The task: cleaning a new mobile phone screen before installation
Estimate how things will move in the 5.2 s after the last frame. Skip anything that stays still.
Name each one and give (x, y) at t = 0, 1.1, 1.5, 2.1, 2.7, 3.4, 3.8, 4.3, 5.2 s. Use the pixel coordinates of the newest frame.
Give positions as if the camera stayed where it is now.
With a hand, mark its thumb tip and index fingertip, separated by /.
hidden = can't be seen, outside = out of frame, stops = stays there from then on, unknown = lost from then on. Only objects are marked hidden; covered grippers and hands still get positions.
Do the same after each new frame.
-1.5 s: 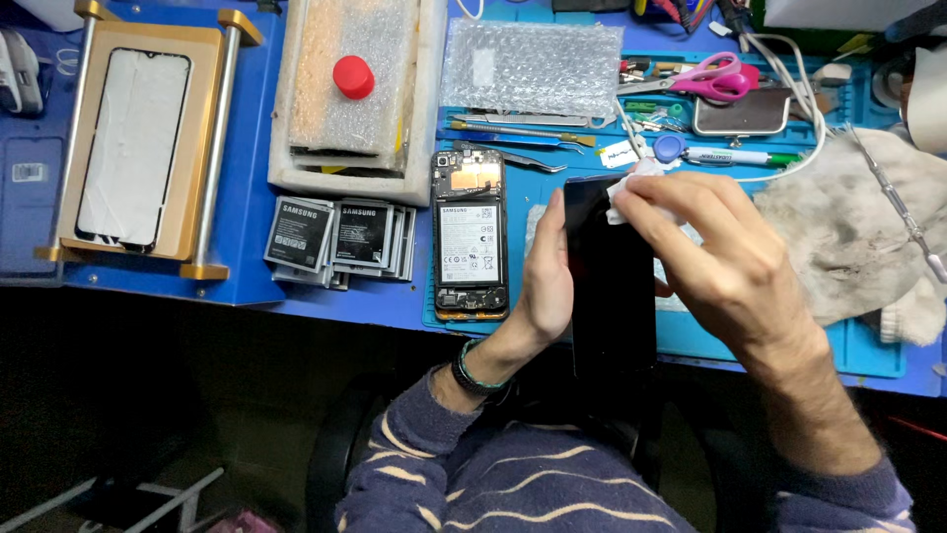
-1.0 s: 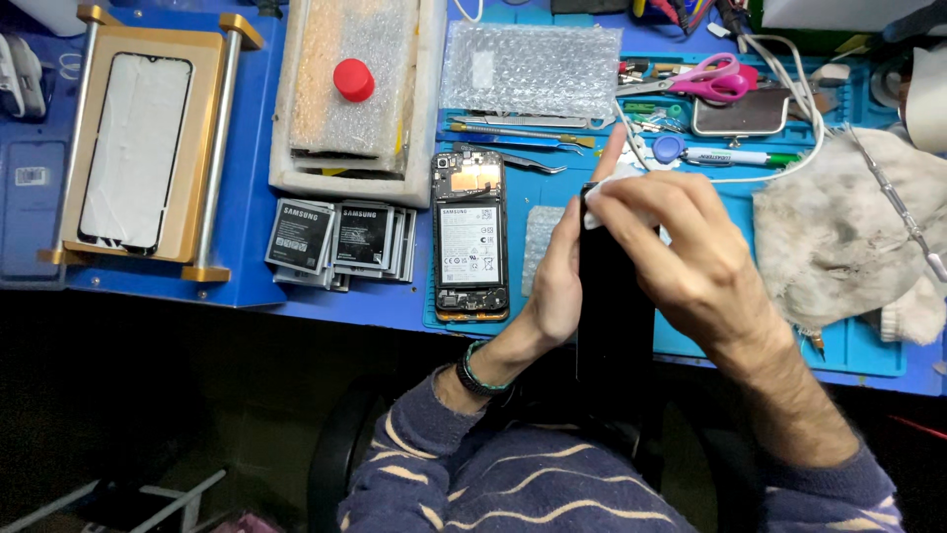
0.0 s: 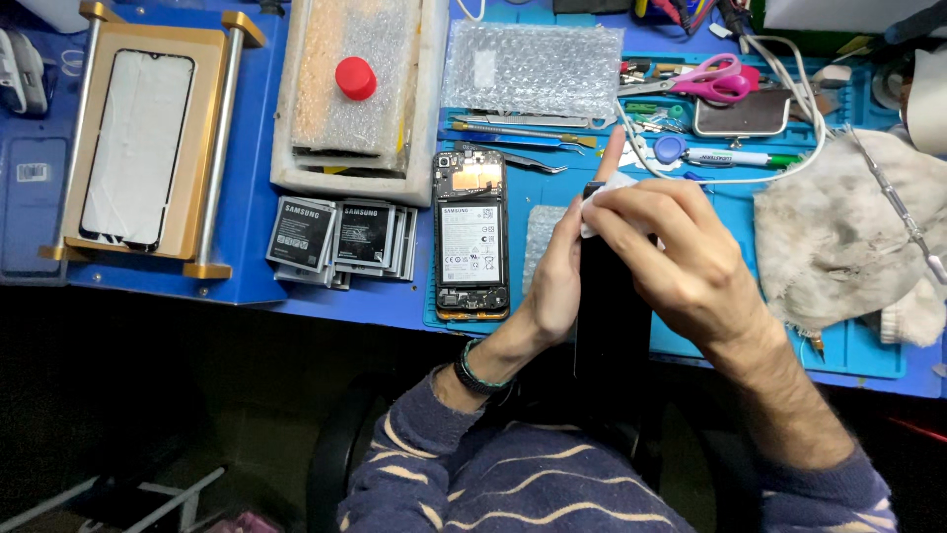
small white cleaning wipe: (599, 201) (606, 203) (606, 199) (601, 202) (603, 192) (591, 190) (599, 187) (583, 227) (576, 191)
left hand: (592, 187)/(633, 136) (587, 189)/(631, 140) (590, 185)/(631, 134) (596, 184)/(633, 132) (591, 180)/(623, 123) (586, 183)/(617, 122) (572, 182)/(624, 121) (582, 185)/(622, 134) (552, 175)/(585, 115)
right hand: (617, 214)/(598, 193) (623, 218)/(593, 203) (620, 217)/(596, 198) (622, 204)/(598, 194) (620, 215)/(594, 203) (611, 207)/(592, 193) (631, 198)/(610, 187) (601, 211)/(578, 198) (594, 262)/(568, 248)

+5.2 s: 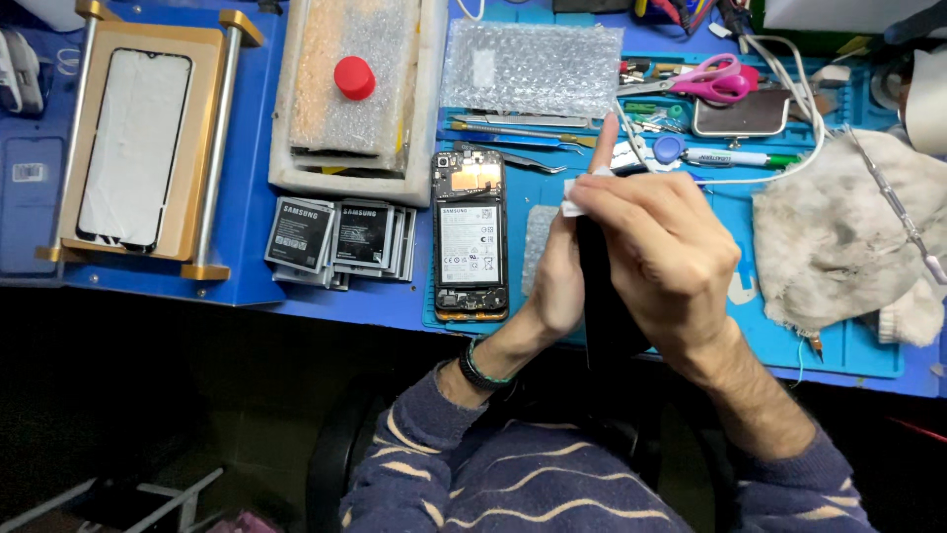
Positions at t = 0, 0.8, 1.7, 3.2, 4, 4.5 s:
black phone screen panel: (604, 272) (594, 267) (595, 265) (599, 264) (593, 261) (572, 246)
small white cleaning wipe: (577, 195) (562, 203) (564, 202) (554, 214) (574, 196) (557, 260)
left hand: (553, 178)/(585, 119) (532, 189)/(583, 121) (538, 186)/(584, 120) (534, 193)/(583, 123) (533, 196)/(587, 165) (518, 188)/(584, 128)
right hand: (595, 266)/(569, 252) (589, 268)/(564, 251) (610, 202)/(583, 190) (645, 199)/(627, 184) (609, 224)/(576, 195) (583, 255)/(547, 240)

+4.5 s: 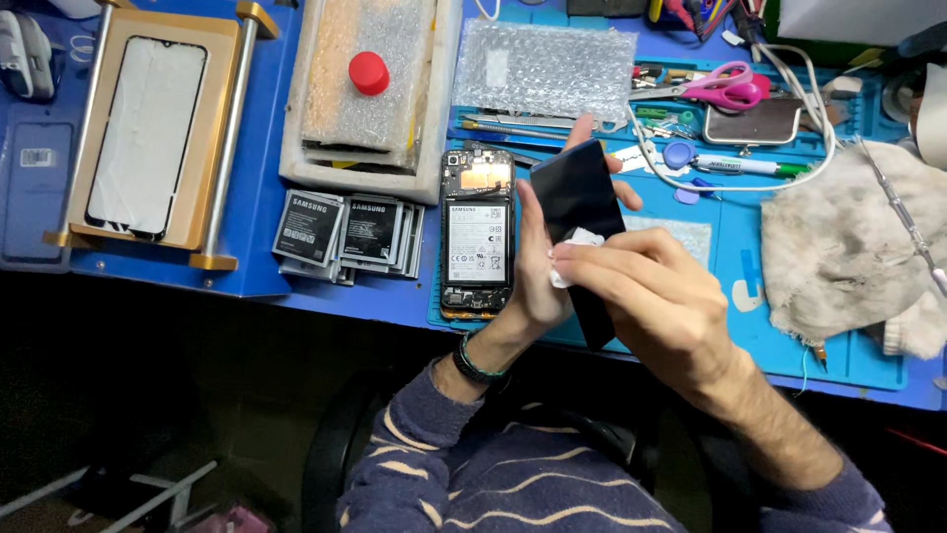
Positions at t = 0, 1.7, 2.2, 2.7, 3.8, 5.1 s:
black phone screen panel: (584, 241) (599, 251) (598, 253) (588, 242) (555, 221) (588, 207)
small white cleaning wipe: (571, 255) (573, 221) (570, 208) (564, 227) (633, 313) (574, 228)
left hand: (532, 181)/(601, 123) (581, 191)/(622, 165) (524, 164)/(608, 141) (490, 178)/(570, 108) (460, 164)/(556, 88) (530, 181)/(623, 167)
right hand: (599, 250)/(561, 235) (592, 234)/(569, 217) (593, 271)/(564, 259) (585, 269)/(561, 259) (634, 345)/(612, 345) (591, 250)/(573, 240)

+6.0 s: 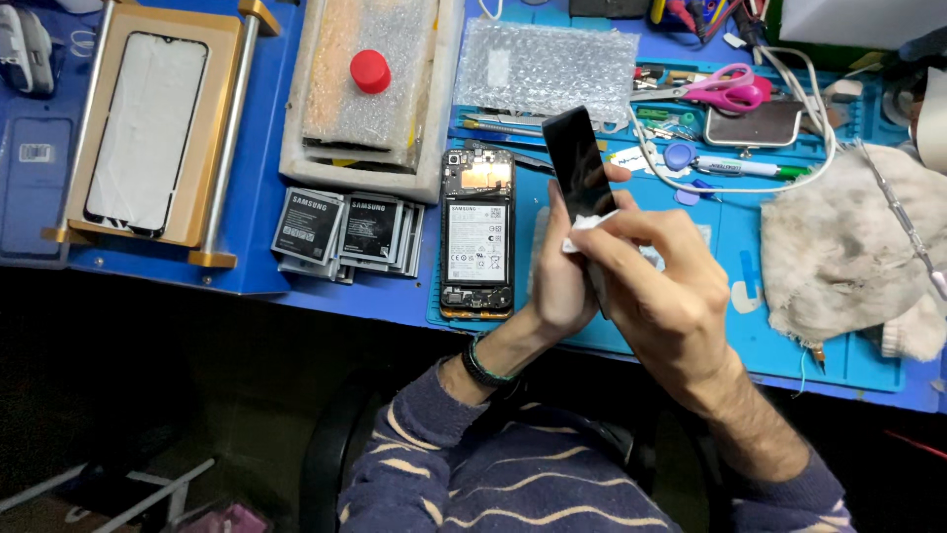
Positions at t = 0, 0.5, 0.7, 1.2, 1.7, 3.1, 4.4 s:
black phone screen panel: (589, 207) (585, 205) (565, 200) (574, 202) (575, 198) (563, 175) (543, 179)
small white cleaning wipe: (582, 231) (580, 234) (572, 281) (578, 265) (568, 207) (552, 258) (544, 246)
left hand: (547, 187)/(618, 179) (526, 183)/(619, 174) (495, 166)/(604, 154) (532, 192)/(640, 169) (480, 163)/(587, 139) (498, 163)/(600, 131) (486, 165)/(581, 129)
right hand: (591, 257)/(576, 245) (589, 263)/(570, 257) (618, 314)/(592, 310) (591, 234)/(572, 228) (585, 301)/(559, 293) (573, 273)/(552, 271) (573, 264)/(545, 264)

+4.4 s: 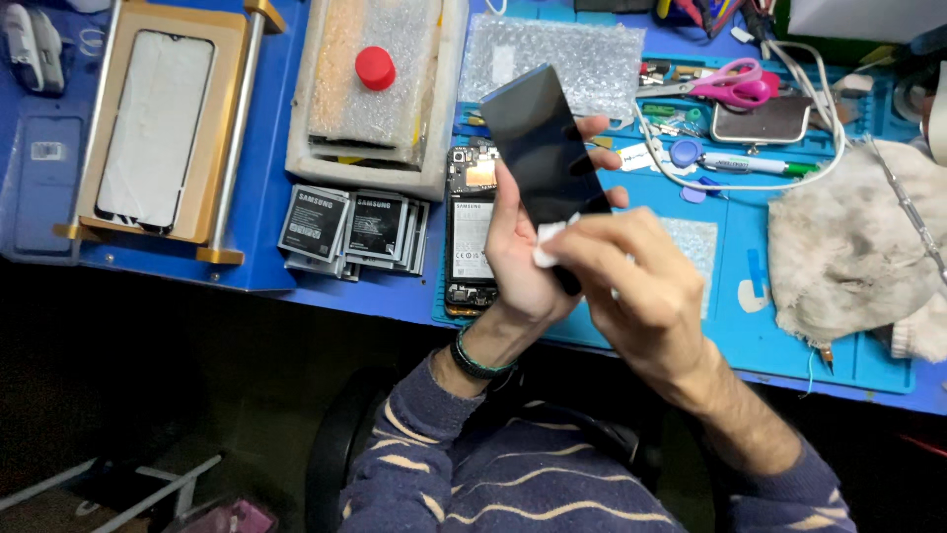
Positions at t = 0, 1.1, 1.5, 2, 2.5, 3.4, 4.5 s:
black phone screen panel: (550, 175) (544, 180) (511, 160) (525, 173) (532, 183) (522, 180) (533, 186)
small white cleaning wipe: (550, 241) (584, 237) (606, 289) (576, 258) (581, 233) (595, 226) (614, 225)
left hand: (494, 160)/(589, 125) (507, 188)/(607, 132) (447, 155)/(537, 81) (462, 162)/(552, 85) (470, 170)/(562, 97) (464, 179)/(558, 97) (470, 176)/(563, 105)
right hand: (579, 260)/(552, 259) (609, 205)/(579, 200) (639, 280)/(614, 278) (596, 274)/(572, 258) (613, 243)/(584, 228) (622, 219)/(585, 209) (646, 231)/(612, 216)

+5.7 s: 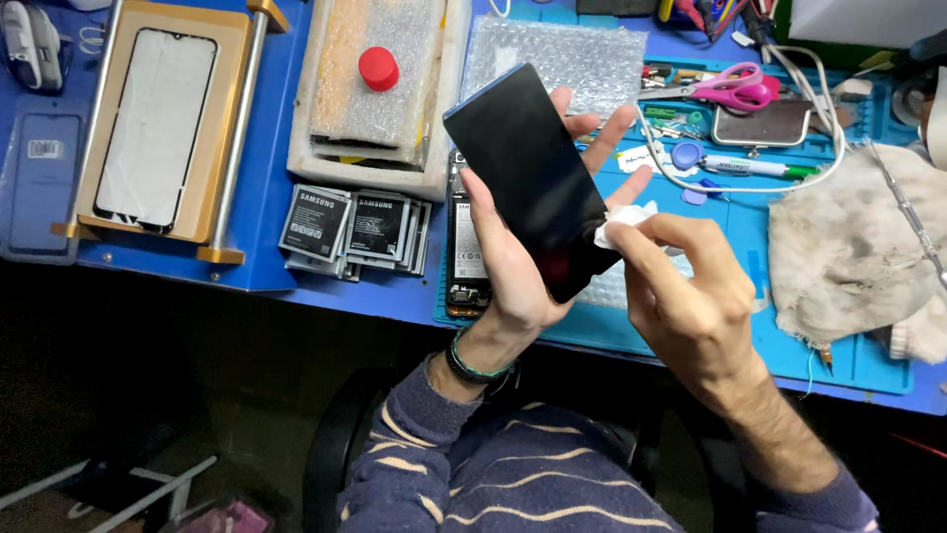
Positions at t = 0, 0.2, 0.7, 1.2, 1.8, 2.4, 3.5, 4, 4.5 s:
left hand: (467, 172)/(566, 100) (479, 175)/(575, 106) (475, 171)/(573, 99) (478, 167)/(585, 97) stops
right hand: (640, 237)/(617, 230) (647, 223)/(614, 214) (656, 217)/(618, 207) (664, 219)/(629, 207) (665, 227)/(620, 214) (667, 227)/(624, 210) (648, 230)/(611, 221) (650, 232)/(613, 226) (642, 255)/(612, 250)

